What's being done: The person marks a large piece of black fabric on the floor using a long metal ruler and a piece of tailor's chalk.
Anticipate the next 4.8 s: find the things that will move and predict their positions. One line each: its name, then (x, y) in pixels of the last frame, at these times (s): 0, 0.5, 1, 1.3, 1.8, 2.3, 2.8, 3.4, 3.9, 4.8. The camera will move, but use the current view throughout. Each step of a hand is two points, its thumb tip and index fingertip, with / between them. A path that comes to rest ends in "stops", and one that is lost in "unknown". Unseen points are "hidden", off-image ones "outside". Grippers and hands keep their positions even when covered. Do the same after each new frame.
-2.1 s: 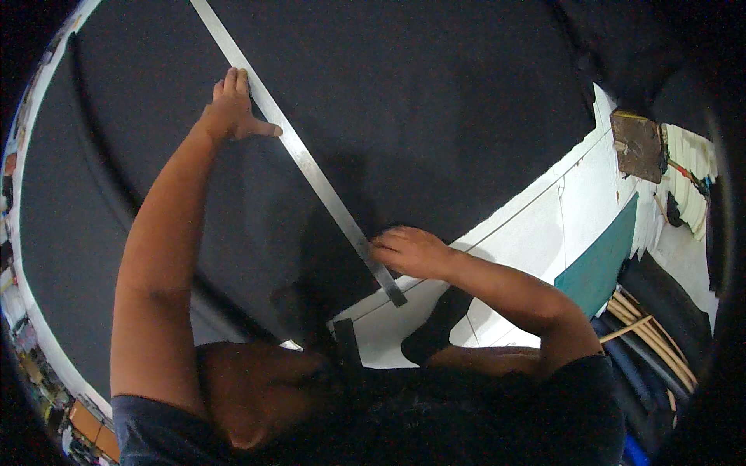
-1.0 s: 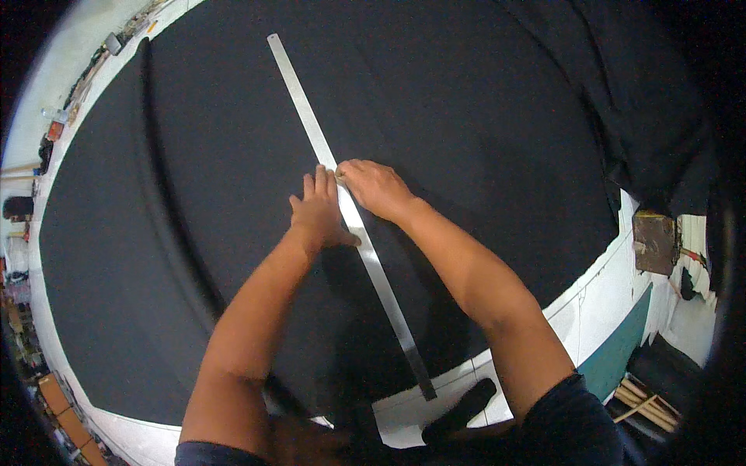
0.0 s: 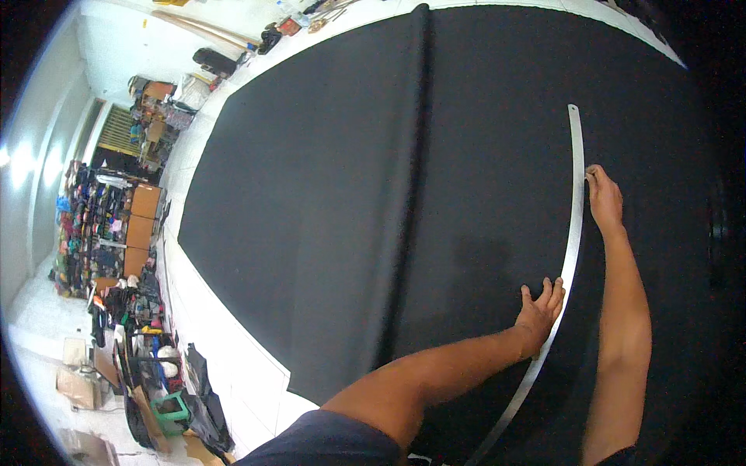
long metal ruler: (569, 274) (569, 274) (569, 274) (569, 274) (569, 274) (521, 299) (508, 294) (535, 259) (564, 202) (544, 139)
small yellow tailor's chalk: (587, 176) hidden hidden hidden (490, 443) (487, 443) (465, 441) (504, 419) (568, 400) (695, 314)
left hand: (536, 351)/(562, 291) (538, 351)/(566, 286) (536, 349)/(565, 280) (540, 341)/(566, 273) (528, 338)/(558, 279) (514, 321)/(529, 273) (509, 297)/(515, 252) (487, 256)/(475, 222) (476, 241)/(462, 214) (476, 247)/(465, 218)
right hand: (592, 174)/(592, 171) (588, 265)/(588, 262) (526, 420)/(524, 408) (494, 460)/(496, 451) (486, 449)/(495, 442) (469, 449)/(486, 450) (459, 450)/(469, 450) (486, 423)/(504, 418) (546, 316)/(563, 313) (692, 316)/(698, 324)

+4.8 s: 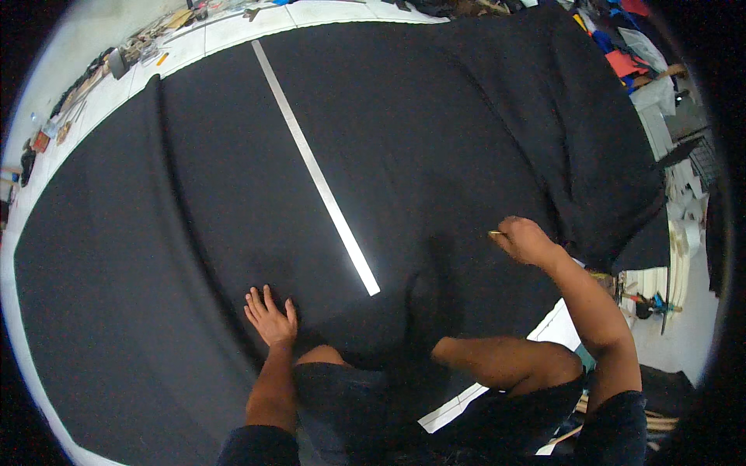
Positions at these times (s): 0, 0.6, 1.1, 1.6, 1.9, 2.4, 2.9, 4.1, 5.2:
long metal ruler: (311, 164) (311, 164) (311, 164) (311, 164) (311, 164) (311, 164) (311, 164) (298, 154) (307, 174)
small yellow tailor's chalk: (494, 233) (416, 239) (344, 161) (354, 146) (355, 151) (361, 157) (354, 151) hidden hidden
left hand: (286, 300)/(264, 286) (280, 298)/(254, 284) (277, 152)/(265, 144) (280, 115)/(266, 103) (280, 118)/(268, 109) (284, 126)/(273, 117) (280, 115)/(268, 106) (284, 96)/(279, 85) (284, 98)/(278, 86)
right hand: (491, 238)/(502, 235) (416, 244)/(423, 244) (346, 170)/(354, 164) (343, 160)/(359, 154) (344, 162)/(360, 157) (348, 167)/(364, 161) (345, 160)/(359, 156) (341, 210)/(345, 196) (343, 206)/(349, 197)

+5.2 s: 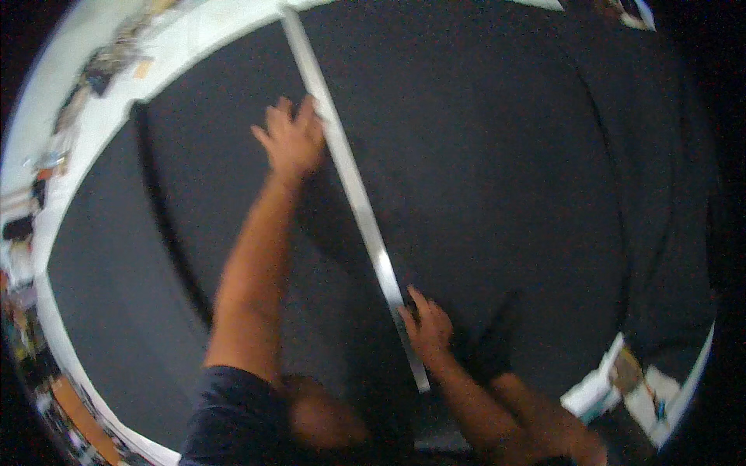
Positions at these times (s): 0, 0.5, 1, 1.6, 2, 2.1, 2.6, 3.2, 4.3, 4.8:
long metal ruler: (357, 196) (322, 204) (311, 205) (325, 209) (320, 212) (322, 212) (325, 213) (319, 212) (308, 208) (323, 196)
small yellow tailor's chalk: hidden (458, 274) (425, 338) (424, 367) (420, 368) (420, 367) (424, 368) (422, 369) (419, 380) (422, 378)
left hand: (317, 115)/(305, 93) (286, 98)/(277, 76) (286, 117)/(269, 73) (295, 112)/(288, 67) stops
right hand: (403, 308)/(411, 288) (451, 274)/(458, 274) (417, 339)/(429, 348) (417, 361)/(419, 374) (406, 366)/(423, 370) (403, 367)/(423, 371) (406, 367)/(423, 376) (401, 370)/(421, 378) (402, 384)/(416, 389) (412, 373)/(419, 384)

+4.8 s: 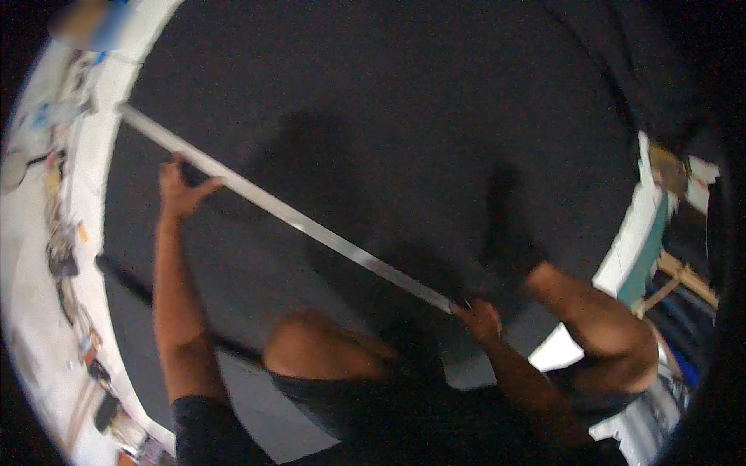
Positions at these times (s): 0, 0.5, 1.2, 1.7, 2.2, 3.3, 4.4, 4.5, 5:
long metal ruler: (277, 207) (295, 183) (292, 169) (293, 167) (293, 168) (297, 165) (303, 191) stops
left hand: (215, 182)/(180, 153) (235, 182)/(184, 150) (234, 187)/(184, 153) (233, 188)/(184, 154) (232, 192)/(181, 160) (232, 185)/(181, 151) (219, 180)/(174, 145) (218, 178)/(173, 143) (222, 174)/(173, 142)
right hand: (451, 308)/(468, 313) (458, 311)/(474, 315) (467, 305)/(476, 303) (469, 303)/(474, 298) (476, 311)/(474, 298) (463, 306)/(478, 316) (457, 310)/(477, 319) (458, 308)/(477, 315) (457, 308)/(470, 313)

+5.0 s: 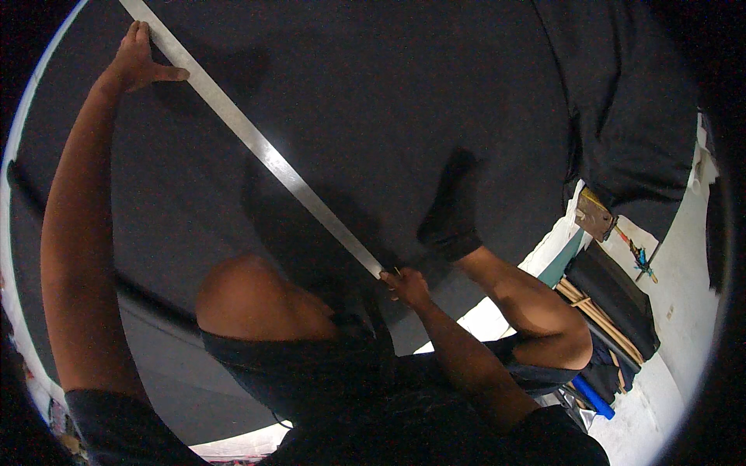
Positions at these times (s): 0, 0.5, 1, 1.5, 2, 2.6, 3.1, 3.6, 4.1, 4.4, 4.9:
small yellow tailor's chalk: (397, 271) (396, 271) (353, 233) (357, 237) hidden hidden (135, 4) hidden hidden hidden (131, 2)
left hand: (176, 74)/(139, 22) (176, 76)/(137, 25) (171, 78)/(134, 22) (175, 76)/(138, 21) (184, 84)/(140, 27) (184, 94)/(139, 37) (193, 98)/(154, 43) unknown
right hand: (381, 276)/(390, 282) (380, 277)/(392, 285) (361, 244)/(358, 236) (366, 248)/(363, 239) (294, 182)/(287, 174) (295, 171)/(277, 165) (138, 5)/(141, 6) outside unknown

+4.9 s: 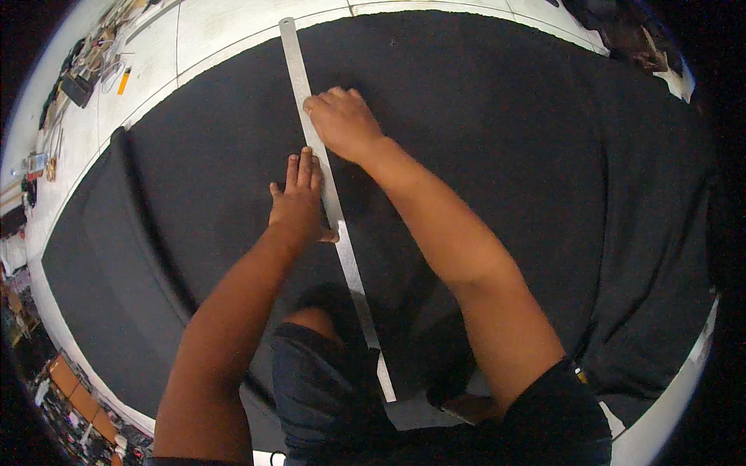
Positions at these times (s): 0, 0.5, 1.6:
left hand: (328, 239)/(314, 160) (325, 238)/(309, 154) (324, 219)/(318, 136)
right hand: (315, 114)/(312, 111) (361, 293)/(357, 289) (372, 371)/(380, 360)

